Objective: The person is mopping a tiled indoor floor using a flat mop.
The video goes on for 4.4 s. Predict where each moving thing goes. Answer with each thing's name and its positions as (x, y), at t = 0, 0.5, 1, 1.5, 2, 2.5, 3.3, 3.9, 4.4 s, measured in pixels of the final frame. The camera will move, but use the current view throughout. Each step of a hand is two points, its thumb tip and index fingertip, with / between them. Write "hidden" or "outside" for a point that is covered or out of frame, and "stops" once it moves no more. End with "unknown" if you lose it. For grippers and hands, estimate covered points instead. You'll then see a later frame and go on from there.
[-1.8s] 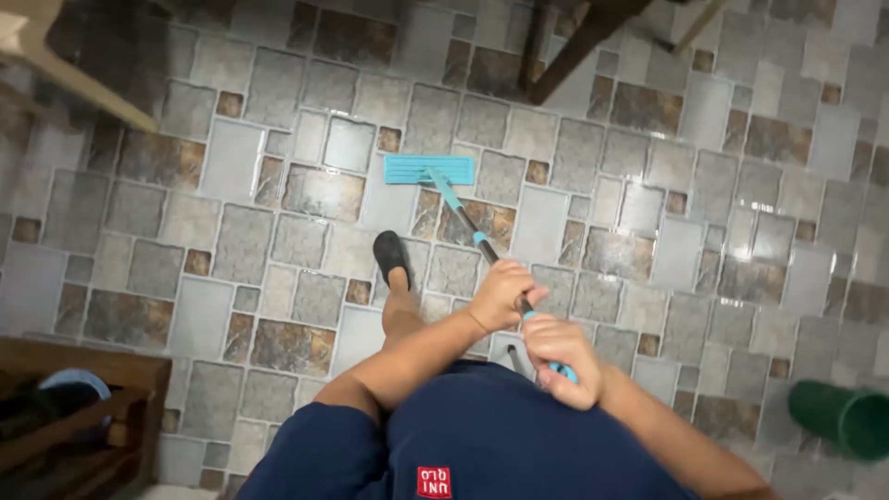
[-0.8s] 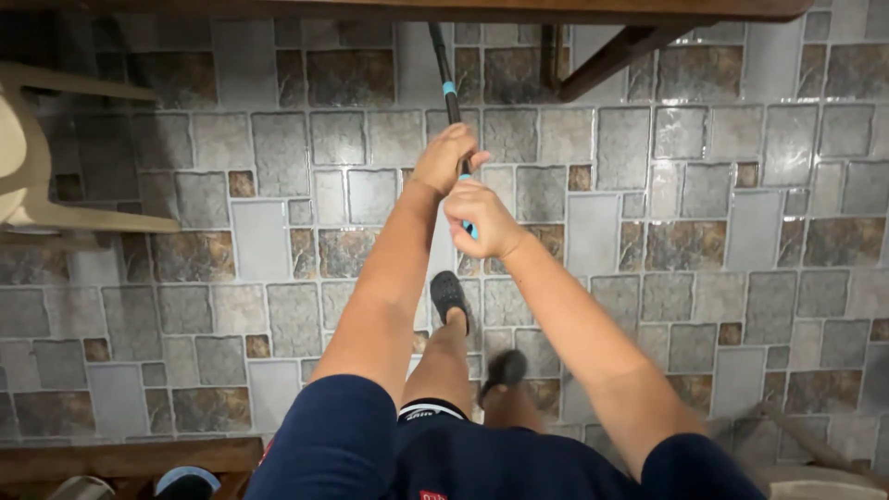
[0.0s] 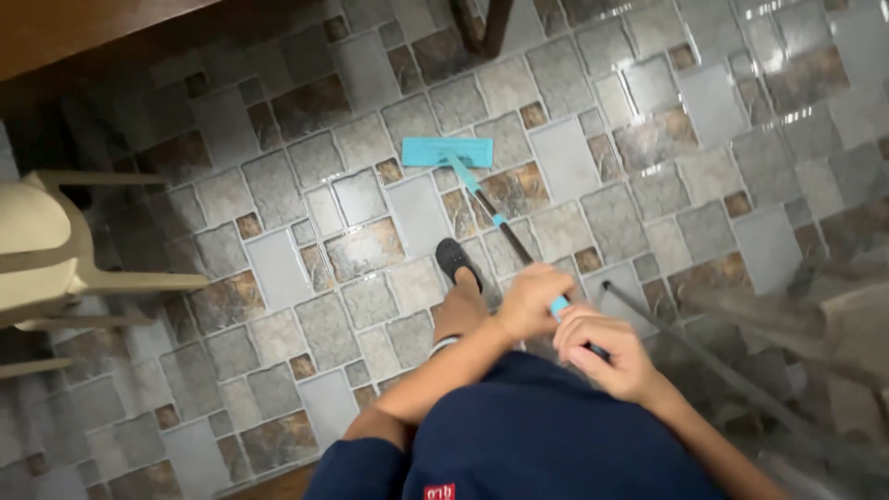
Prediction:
turquoise flat mop with dark pole: (499, 219) (461, 107) (445, 51) (458, 117) (454, 195) (386, 84) (519, 181) (560, 195) (554, 148)
left hand: (579, 316)/(565, 299) (524, 187)/(504, 183) (466, 63)/(448, 55) (519, 200)/(502, 200) (515, 283)/(506, 280) (443, 154)/(419, 151) (582, 258)/(556, 262) (600, 286)/(587, 278) (582, 236)/(566, 233)
right hand: (569, 352)/(578, 358) (486, 212)/(497, 222) (424, 66)/(439, 76) (489, 222)/(507, 231) (491, 331)/(516, 328) (392, 181)/(412, 187) (527, 289)/(549, 300) (554, 304)/(581, 319) (538, 250)/(553, 263)

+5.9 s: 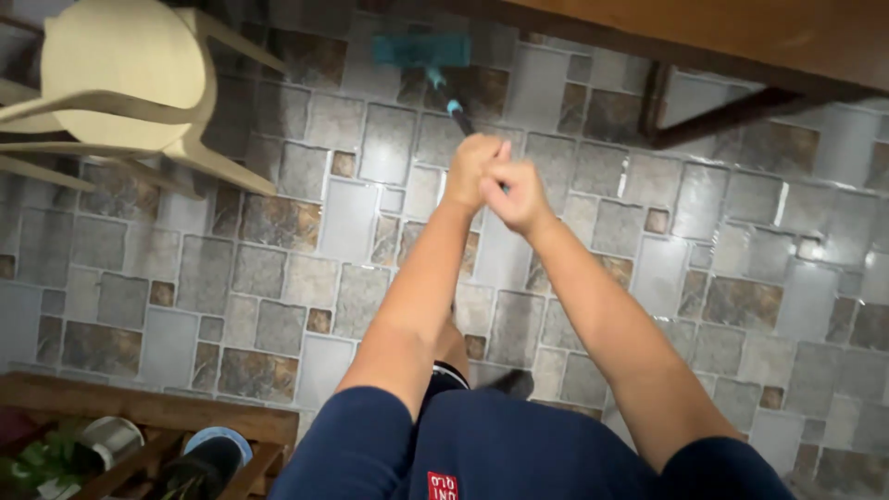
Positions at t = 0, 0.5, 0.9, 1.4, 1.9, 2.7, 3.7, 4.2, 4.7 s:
turquoise flat mop with dark pole: (453, 107) (425, 89) (433, 269) (403, 256) (360, 62) (306, 243) (290, 20) (302, 177) (302, 195)
left hand: (510, 150)/(491, 163) (484, 155)/(469, 160) (517, 358)/(499, 345) (480, 327)/(462, 327) (411, 149)/(394, 147) (386, 358)/(376, 342) (358, 110)/(342, 107) (353, 298)/(342, 288) (371, 292)/(355, 292)
right hand: (482, 187)/(493, 199) (452, 182)/(464, 191) (504, 435)/(512, 421) (428, 373)/(438, 386) (349, 155)/(361, 169) (304, 387)/(325, 397) (292, 112)/(307, 127) (291, 327)/(287, 326) (284, 329)/(297, 335)

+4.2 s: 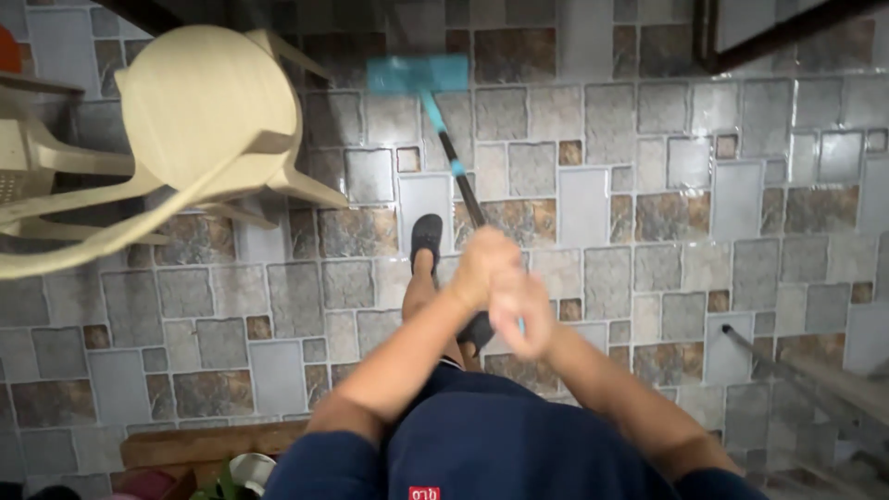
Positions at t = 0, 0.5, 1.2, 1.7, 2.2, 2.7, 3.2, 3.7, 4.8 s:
turquoise flat mop with dark pole: (457, 168) (491, 182) (471, 84) (537, 261) (569, 184) (570, 217) (541, 231) (539, 74) (571, 263)
left hand: (522, 277)/(506, 270) (560, 265)/(546, 268) (516, 184)/(489, 177) (582, 363)/(554, 351) (587, 272)/(568, 262) (602, 324)/(585, 312) (566, 325)/(544, 320) (552, 150)/(533, 156) (656, 315)/(621, 322)
right hand: (499, 315)/(498, 315) (535, 313)/(544, 317) (470, 205)/(479, 208) (543, 430)/(561, 427) (573, 313)/(587, 315) (601, 390)/(615, 384) (539, 387)/(548, 383) (522, 191)/(526, 186) (678, 388)/(680, 387)

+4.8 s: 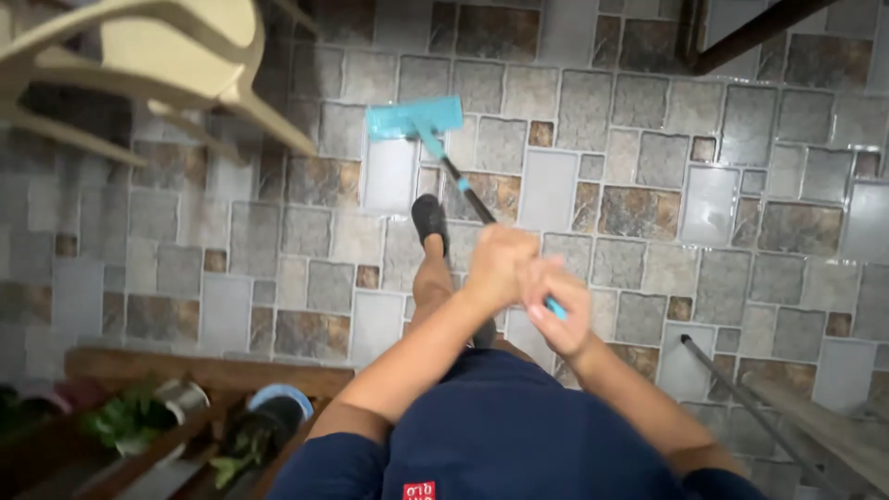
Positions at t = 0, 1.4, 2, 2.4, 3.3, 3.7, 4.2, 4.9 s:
turquoise flat mop with dark pole: (463, 183) (431, 328) (381, 266) (363, 355) (371, 336) (265, 315) (230, 340) (376, 353)
left hand: (553, 260)/(519, 264) (525, 413)/(510, 408) (464, 326)/(453, 321) (471, 404)/(463, 401) (486, 298)/(482, 311) (359, 284)/(357, 288) (312, 289)/(318, 310) (405, 255)/(420, 271)
right hand: (535, 308)/(543, 314) outside/(520, 490) (435, 384)/(438, 375) outside/(461, 489) (504, 370)/(507, 353) (371, 328)/(369, 317) (321, 337)/(321, 331) (466, 308)/(460, 284)

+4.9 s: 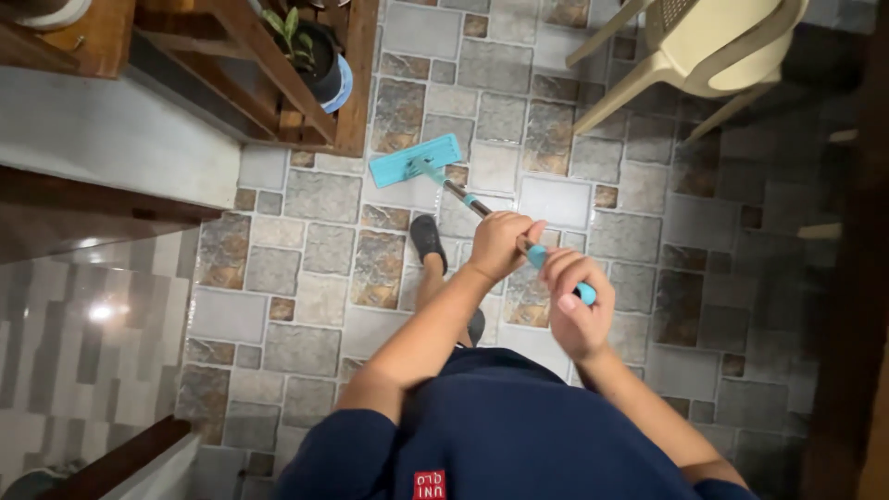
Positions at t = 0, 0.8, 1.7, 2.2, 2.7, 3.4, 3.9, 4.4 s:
turquoise flat mop with dark pole: (468, 200) (390, 97) outside (442, 114) (467, 151) outside outside outside
left hand: (542, 227)/(523, 240) (425, 141)/(420, 145) (420, 47)/(415, 38) (463, 205)/(455, 196) (503, 241)/(483, 237) (500, 37)/(489, 31) (494, 55)/(480, 56) (498, 64)/(474, 64)
right hand: (565, 296)/(568, 288) (389, 206)/(397, 211) (378, 41)/(386, 47) (414, 225)/(422, 232) (459, 266)/(468, 283) (469, 41)/(472, 48) (469, 38)/(468, 60) (474, 9)/(471, 39)

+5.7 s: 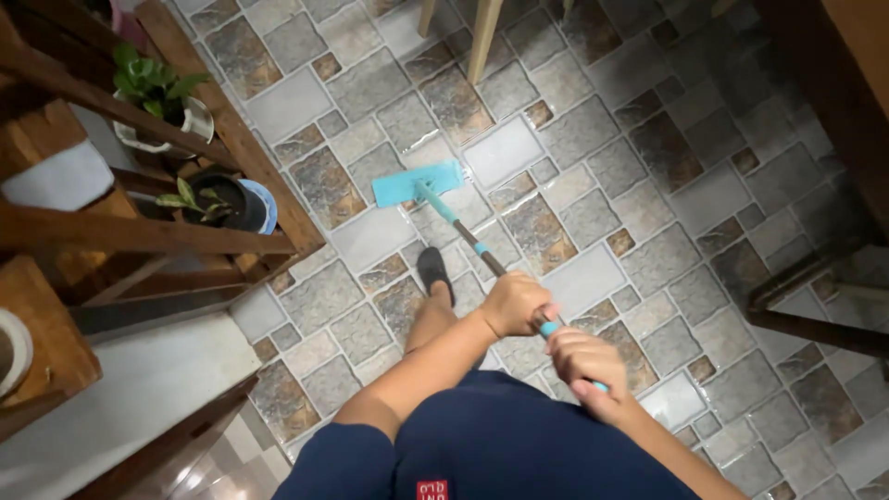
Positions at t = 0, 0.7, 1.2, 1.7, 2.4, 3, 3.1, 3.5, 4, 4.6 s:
turquoise flat mop with dark pole: (479, 249) (392, 62) (468, 161) (560, 289) (547, 348) (533, 379) (506, 370) (383, 339) (351, 338) (582, 356)
left hand: (557, 308)/(532, 310) (443, 122)/(428, 124) (540, 190)/(523, 201) (638, 262)/(628, 276) (607, 320)/(601, 323) (582, 331)/(581, 343) (562, 323)/(560, 329) (427, 286)/(426, 291) (401, 287)/(397, 295) (618, 266)/(621, 278)
right hand: (577, 386)/(579, 386) (434, 145)/(442, 146) (575, 227)/(582, 227) (756, 317)/(747, 305) (711, 412)/(702, 397) (696, 416)/(688, 404) (657, 392)/(646, 386) (500, 322)/(495, 316) (466, 324)/(462, 318) (756, 302)/(738, 289)

